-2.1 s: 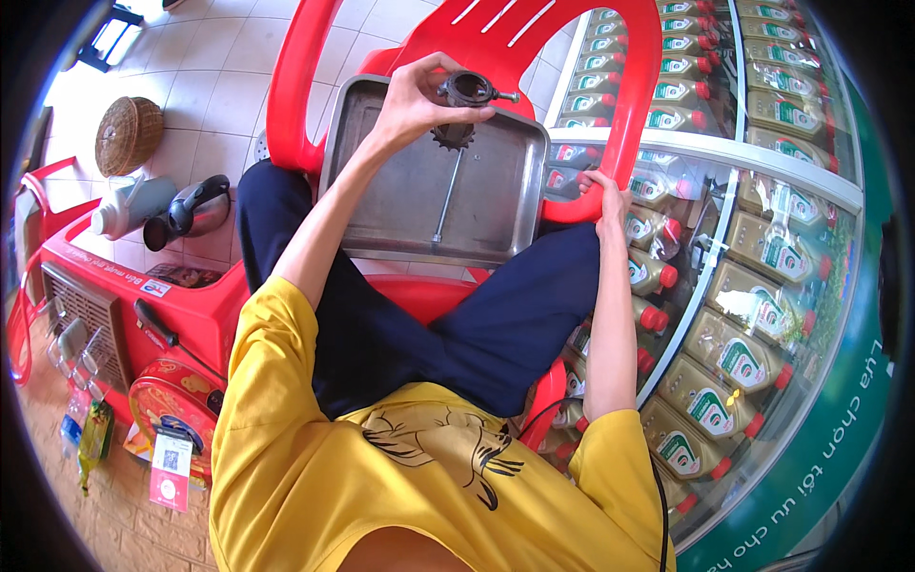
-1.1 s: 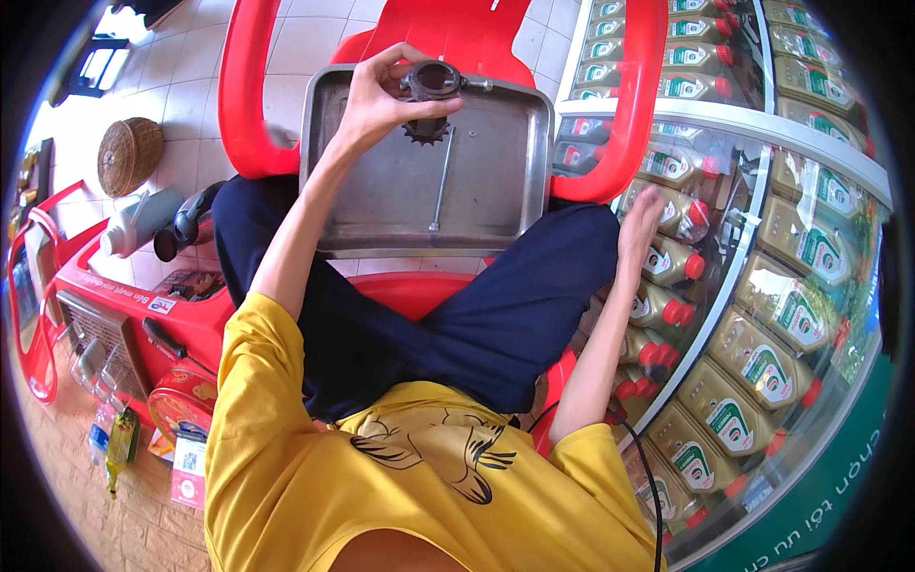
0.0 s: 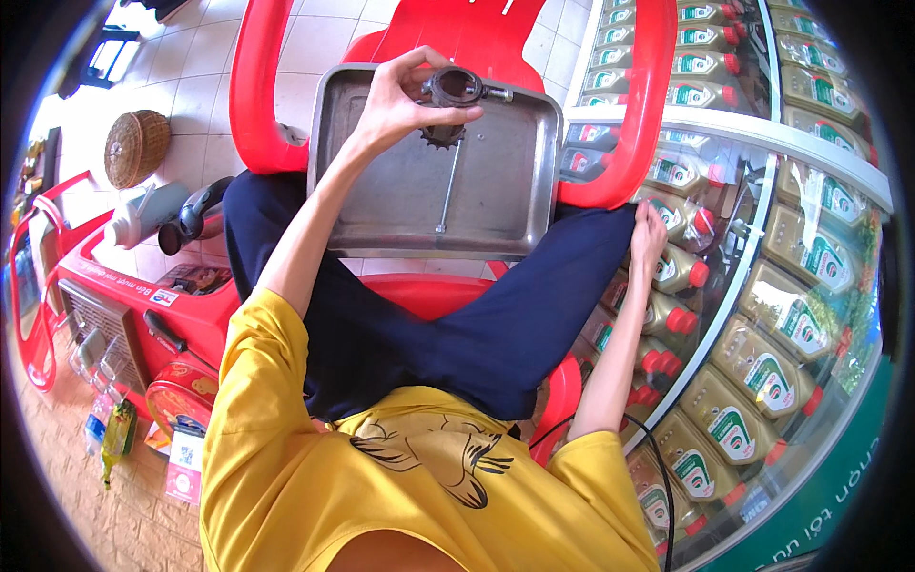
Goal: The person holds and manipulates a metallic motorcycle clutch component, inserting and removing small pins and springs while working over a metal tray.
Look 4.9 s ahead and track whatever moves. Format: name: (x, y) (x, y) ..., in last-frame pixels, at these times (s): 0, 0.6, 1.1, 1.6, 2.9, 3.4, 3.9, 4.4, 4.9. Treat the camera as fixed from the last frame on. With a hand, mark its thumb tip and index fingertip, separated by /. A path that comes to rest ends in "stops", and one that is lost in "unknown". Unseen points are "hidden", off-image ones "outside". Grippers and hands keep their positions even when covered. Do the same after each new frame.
toothed cylindrical metal clutch part: (452, 97) (454, 103) (443, 100) (439, 97) (429, 86) (438, 90) stops
steel bolt with nut: (497, 93) (499, 105) (482, 100) (473, 96) (464, 85) (469, 89) (469, 85) (471, 85) (479, 89)
left hand: (470, 116)/(450, 83) (470, 126)/(454, 90) (465, 118)/(442, 84) (460, 116)/(440, 85) (453, 100)/(433, 78) (460, 108)/(440, 78) (459, 109)/(441, 77) (463, 110)/(443, 78) (465, 115)/(447, 79)
right hand: (643, 200)/(637, 209) (515, 119)/(522, 113) (485, 90)/(485, 108) (482, 82)/(483, 105) (466, 80)/(469, 93) (473, 80)/(474, 96) (478, 79)/(478, 100) (477, 80)/(478, 99) (484, 83)/(484, 98)

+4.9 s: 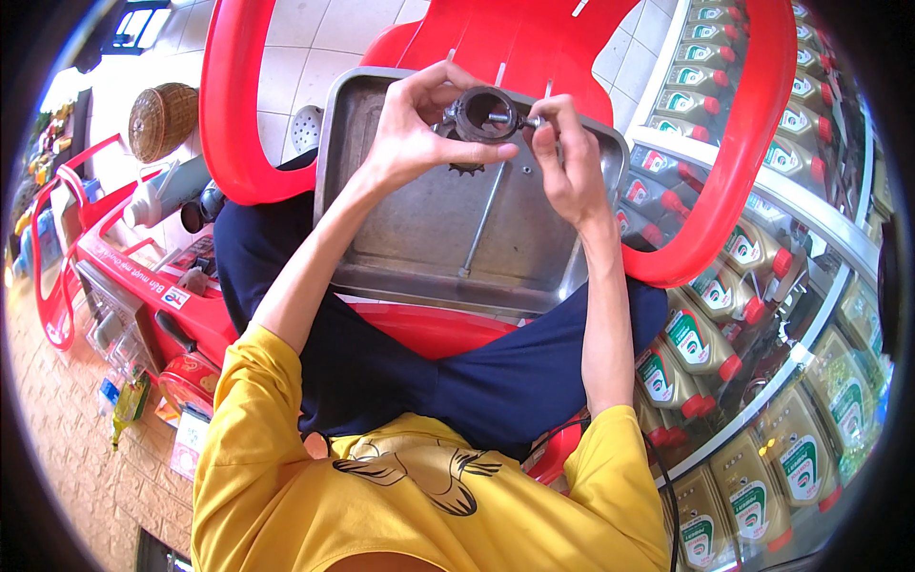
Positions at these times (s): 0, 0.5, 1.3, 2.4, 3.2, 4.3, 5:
toothed cylindrical metal clutch part: (483, 119) (488, 127) (490, 141) (472, 116) (381, 76) (435, 93) (451, 114)
steel bolt with nut: (529, 122) (534, 131) (531, 144) (509, 74) hidden (383, 95) (400, 110)
left hand: (505, 158)/(487, 104) (505, 169)/(493, 110) (503, 180)/(499, 122) (496, 167)/(495, 86) (402, 46)/(406, 67) (470, 93)/(452, 85) (488, 114)/(469, 97)
right hand: (535, 119)/(536, 131) (540, 132)/(542, 148) (540, 136)/(545, 158) (469, 174)/(470, 133) (482, 140)/(481, 114) (511, 118)/(527, 107) (524, 118)/(537, 108)

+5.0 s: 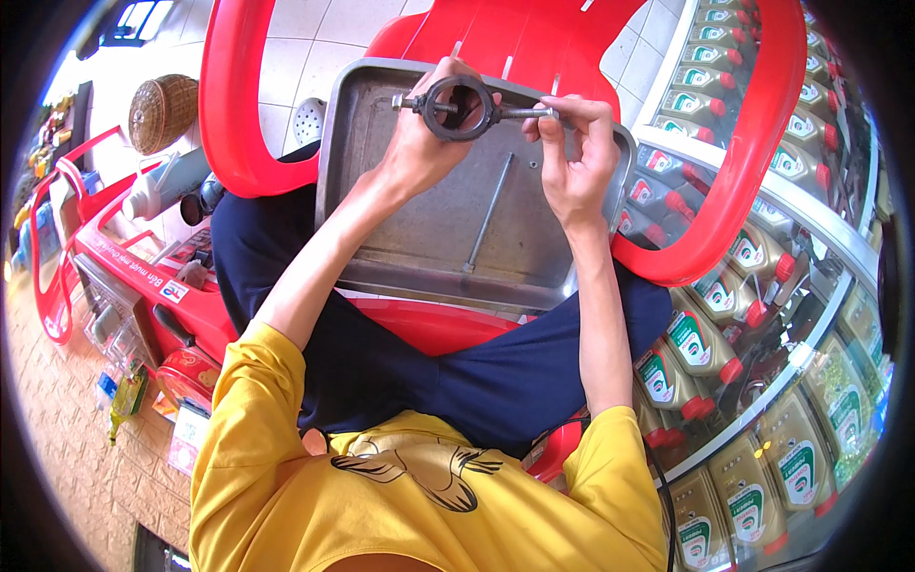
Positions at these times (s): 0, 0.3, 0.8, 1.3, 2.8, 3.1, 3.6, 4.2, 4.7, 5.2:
steel hex bolt: (528, 113) (525, 115) (525, 120) (521, 102) (511, 109) (511, 111) (510, 112) (510, 110) (507, 117) (516, 121)
right hand: (532, 114)/(546, 104) (523, 120)/(539, 114) (550, 106)/(546, 149) (521, 106)/(530, 116) (523, 114)/(528, 124) (518, 115)/(528, 123) (532, 105)/(528, 116) (517, 119)/(532, 131) (513, 122)/(530, 129) (523, 119)/(528, 123)

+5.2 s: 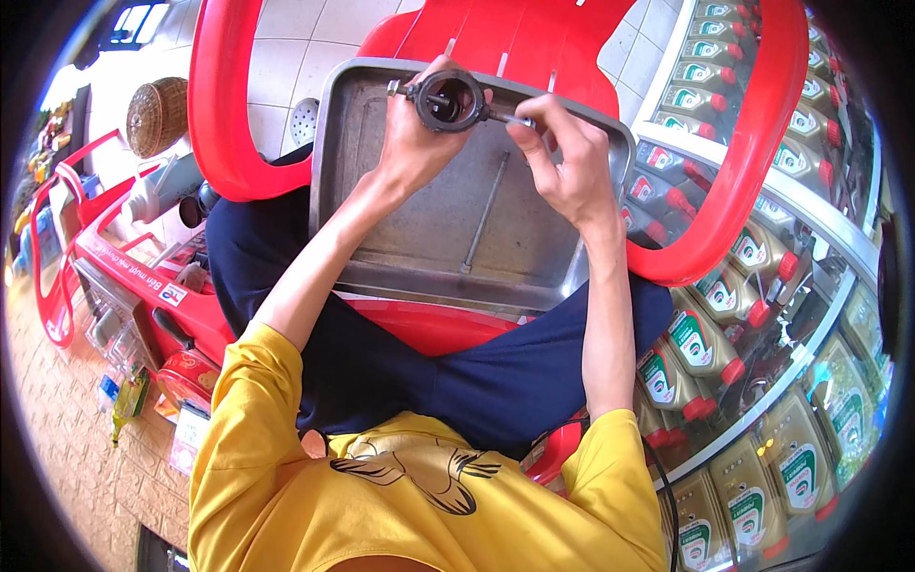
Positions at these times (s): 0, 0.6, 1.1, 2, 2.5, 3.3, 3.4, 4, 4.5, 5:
toothed cylindrical metal clutch part: (449, 102) (447, 100) (448, 99) (463, 109) (466, 111) (469, 113) stops
steel bolt with nut: (399, 89) (396, 88) (397, 87) (413, 96) (416, 97) (422, 98) stops
right hand: (516, 117)/(523, 121) (508, 117)/(516, 126) (511, 117)/(516, 122) (512, 116)/(515, 124) (500, 133)/(511, 125) stops

